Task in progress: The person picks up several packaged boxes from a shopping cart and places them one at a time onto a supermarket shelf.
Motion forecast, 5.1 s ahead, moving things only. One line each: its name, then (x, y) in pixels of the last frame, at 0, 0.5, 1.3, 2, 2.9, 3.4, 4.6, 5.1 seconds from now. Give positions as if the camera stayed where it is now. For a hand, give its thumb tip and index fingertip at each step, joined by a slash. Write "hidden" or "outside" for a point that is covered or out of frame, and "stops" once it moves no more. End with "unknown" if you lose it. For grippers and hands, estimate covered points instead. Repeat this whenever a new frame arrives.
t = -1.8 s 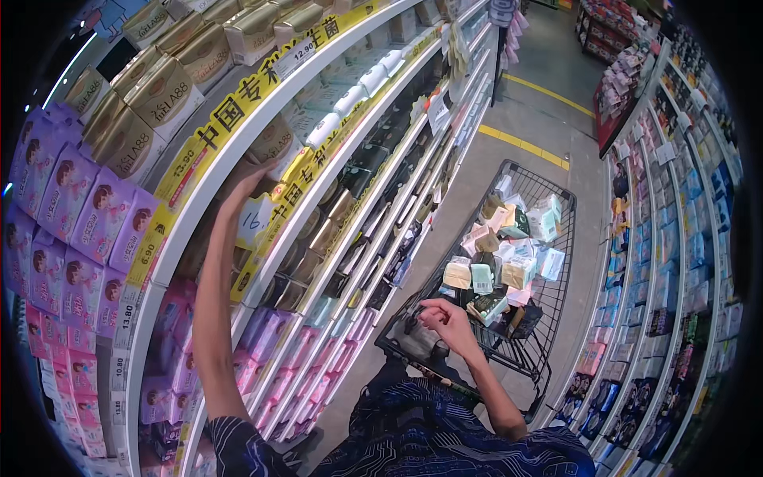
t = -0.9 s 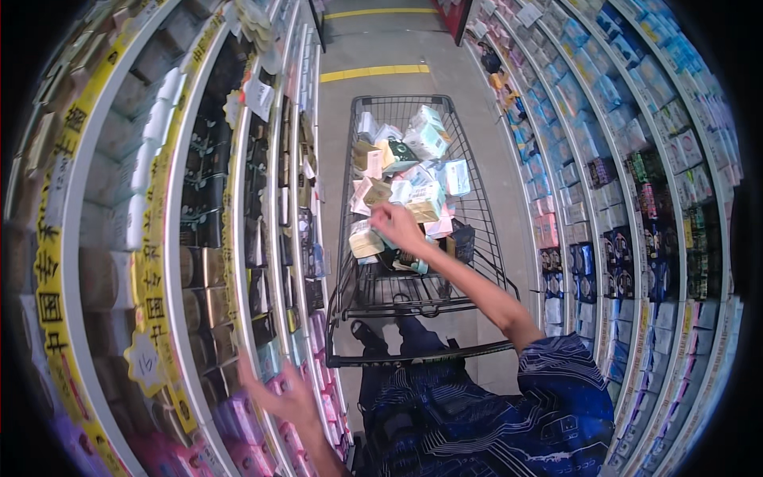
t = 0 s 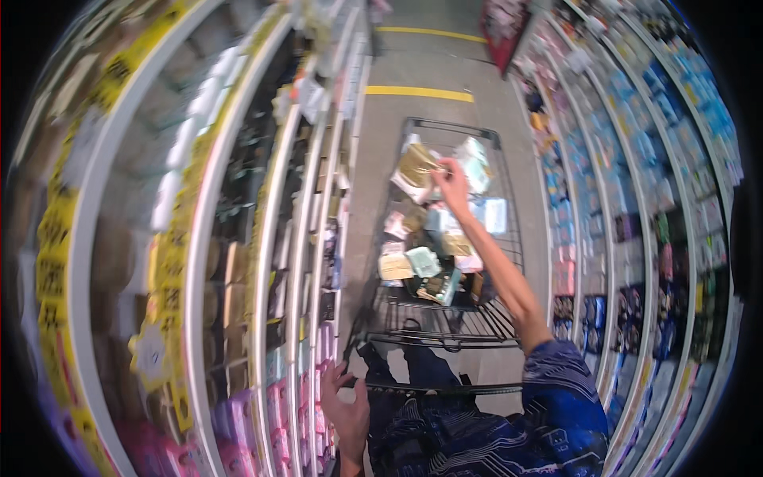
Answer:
gold and white LA88 pack: (415, 169) (268, 414) (132, 366) (127, 302) (124, 315) stops
left hand: (359, 383)/(333, 361) (295, 418)/(245, 369) (130, 378)/(120, 368) (135, 323)/(115, 309) (319, 364)/(308, 363) (316, 372)/(308, 368) (298, 379)/(296, 376) (390, 365)/(385, 371)
right hand: (431, 174)/(439, 163) (264, 374)/(238, 344) (334, 352)/(322, 336) (372, 346)/(365, 338) (392, 336)/(385, 330) (394, 338)/(388, 331) (385, 348)/(379, 344) (446, 253)/(447, 246)

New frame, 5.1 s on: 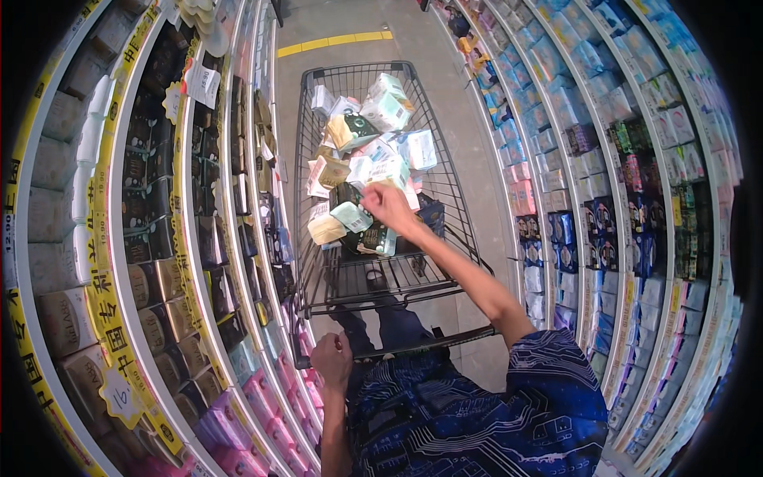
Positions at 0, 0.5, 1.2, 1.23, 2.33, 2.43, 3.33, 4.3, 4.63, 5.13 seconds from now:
black wire shopping cart: (372, 191) (372, 194) (355, 203) (378, 189) (362, 203) stops
gold and white LA88 pack: (66, 320) (66, 320) (66, 320) (66, 320) (66, 320) (66, 320) (66, 320) (66, 320) (70, 304) (74, 301)
gold and white LA88 pack: (333, 172) (331, 174) (331, 184) (355, 168) (165, 455) (160, 446) (122, 403) stops
left hand: (342, 335)/(340, 342) (344, 338)/(341, 345) (345, 339)/(341, 345) (346, 338)/(342, 344) (174, 476)/(167, 459) (163, 469)/(160, 453) (137, 418)/(118, 420) (137, 410)/(122, 407) (138, 423)/(114, 409) (137, 423)/(111, 407)
right hand: (364, 204)/(365, 196) (335, 182)/(333, 162) (329, 194)/(322, 170) (333, 194)/(326, 170) (226, 407)/(192, 382) (237, 395)/(209, 372) (283, 356)/(270, 339) (93, 333)/(72, 284) (87, 329)/(42, 257) (91, 328)/(50, 255)

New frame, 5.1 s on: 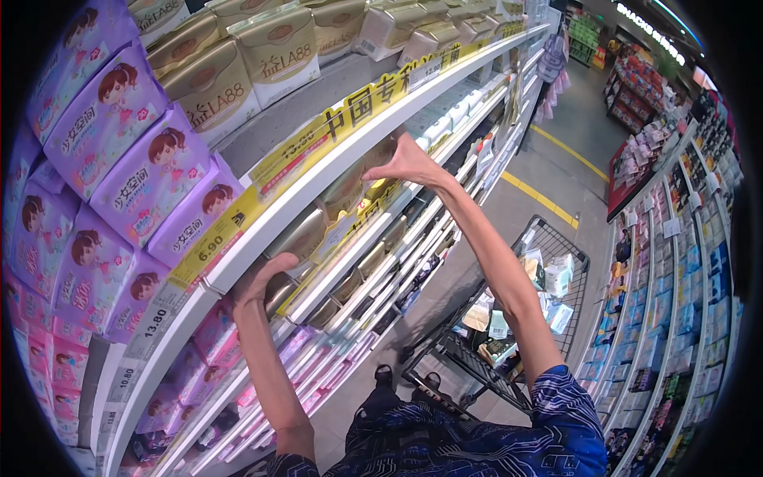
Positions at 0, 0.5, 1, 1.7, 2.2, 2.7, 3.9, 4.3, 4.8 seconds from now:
gold and white LA88 pack: (298, 235) (302, 236) (302, 239) (287, 245) (273, 234) (260, 235) (295, 242) stops
gold and white LA88 pack: (500, 285) (500, 285) (500, 285) (500, 285) (500, 285) (500, 285) (523, 285) (471, 347) (339, 389)
left hand: (293, 258)/(262, 218) (292, 248)/(264, 216) (291, 248)/(260, 217) (269, 265)/(258, 262) (277, 253)/(252, 239) (264, 248)/(243, 244) (406, 346)/(379, 317) (439, 350)/(447, 329) (321, 404)/(313, 375)
right hand: (367, 182)/(381, 114) (367, 174)/(382, 124) (376, 171)/(380, 138) (408, 211)/(433, 171) (459, 364)/(461, 357) (475, 348)/(476, 344) (530, 299)/(532, 285) (503, 352)/(490, 314) (352, 403)/(335, 344)

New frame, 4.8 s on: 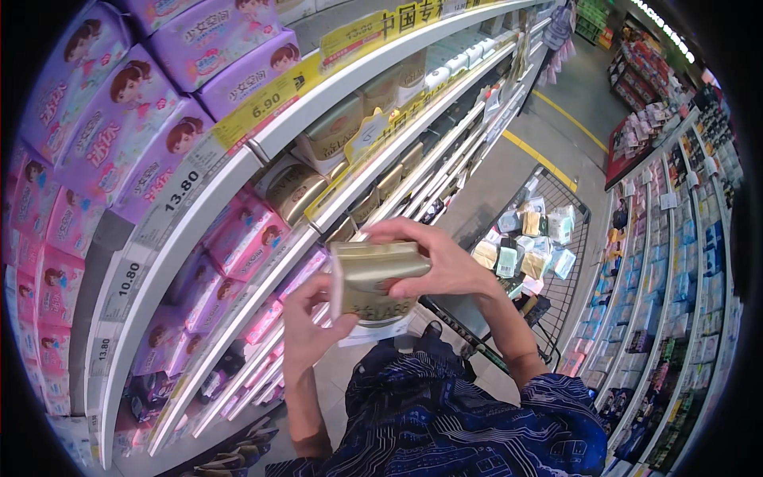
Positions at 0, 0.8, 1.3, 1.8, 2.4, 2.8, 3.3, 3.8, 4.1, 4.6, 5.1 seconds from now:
gold and white LA88 pack: (376, 286) (277, 193) (282, 186) (279, 183) (282, 183) (284, 180) (284, 179) (285, 176) (285, 176) (270, 181) (266, 189)
left hand: (351, 312)/(343, 279) (277, 223)/(251, 201) (270, 215)/(256, 200) (266, 204)/(249, 194) (268, 201)/(248, 193) (270, 200)/(250, 191) (267, 201)/(251, 198) (289, 246)/(258, 231) (314, 224)/(277, 208) (278, 186)/(233, 188) (280, 190)/(230, 181)
right hand: (395, 293)/(373, 234) (447, 284)/(439, 269) (445, 281)/(437, 269) (444, 280)/(436, 268) (437, 281)/(429, 269) (437, 282)/(430, 271) (440, 286)/(433, 277) (477, 329)/(485, 323) (470, 349)/(479, 352) (470, 349)/(482, 350) (472, 343)/(484, 345)

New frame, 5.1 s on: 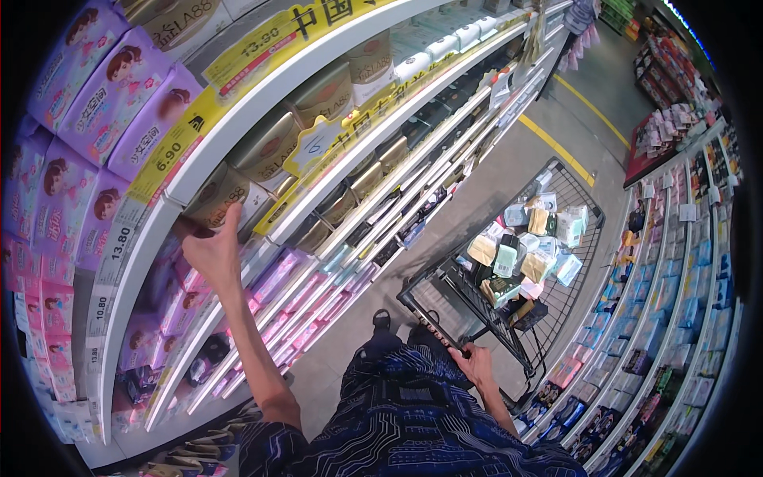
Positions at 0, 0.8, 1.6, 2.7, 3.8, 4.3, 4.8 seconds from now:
black wire shopping cart: (519, 265) (524, 262) (528, 259) (566, 242) (571, 223) (572, 219) (573, 207)
dark green floral pack: (501, 291) (501, 291) (501, 291) (501, 291) (501, 291) (549, 247) (569, 236)
black and gold pack: (521, 312) (521, 312) (521, 312) (559, 277) (580, 267) (569, 225) (569, 225)
left hand: (233, 205)/(188, 199) (222, 212)/(188, 206) (451, 326)/(442, 306) (492, 287)/(483, 279) (531, 272)/(523, 262) (524, 274)/(515, 258) (540, 247)/(527, 237)
right hand: (450, 352)/(465, 354) (456, 349)/(468, 353) (468, 361)/(479, 366) (560, 275)/(569, 273) (582, 278)/(592, 271) (552, 249)/(556, 264) (573, 242)/(567, 254)

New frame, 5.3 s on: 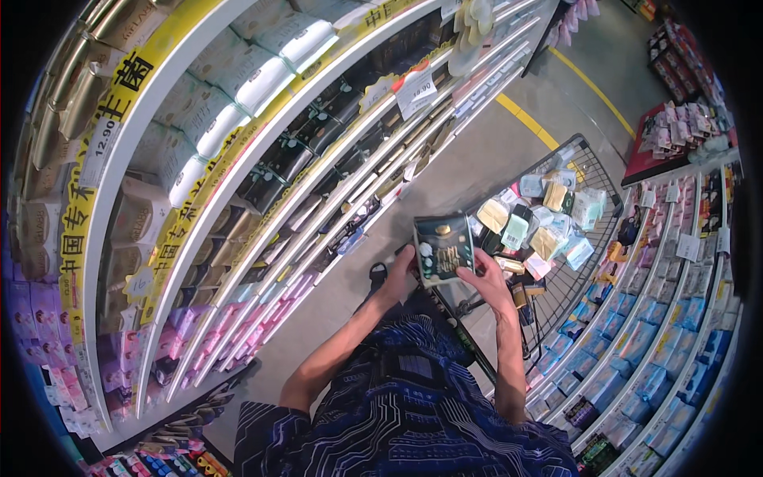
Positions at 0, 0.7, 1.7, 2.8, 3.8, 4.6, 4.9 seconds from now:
black wire shopping cart: (531, 238) (531, 238) (531, 238) (531, 238) (559, 202) (571, 169) (575, 175)
dark green floral pack: (445, 248) (382, 241) (314, 186) (435, 173) stops
left hand: (421, 252)/(432, 245) (372, 257)/(371, 243) (284, 275)/(278, 257) (302, 233)/(313, 228) (468, 220)/(464, 209) (437, 183)/(431, 177) (438, 182)/(430, 176)
right hand: (458, 274)/(461, 254) (423, 254)/(417, 241) (307, 214)/(310, 205) (321, 253)/(327, 242) (499, 283)/(509, 286) (578, 240)/(578, 249) (594, 240)/(591, 250)

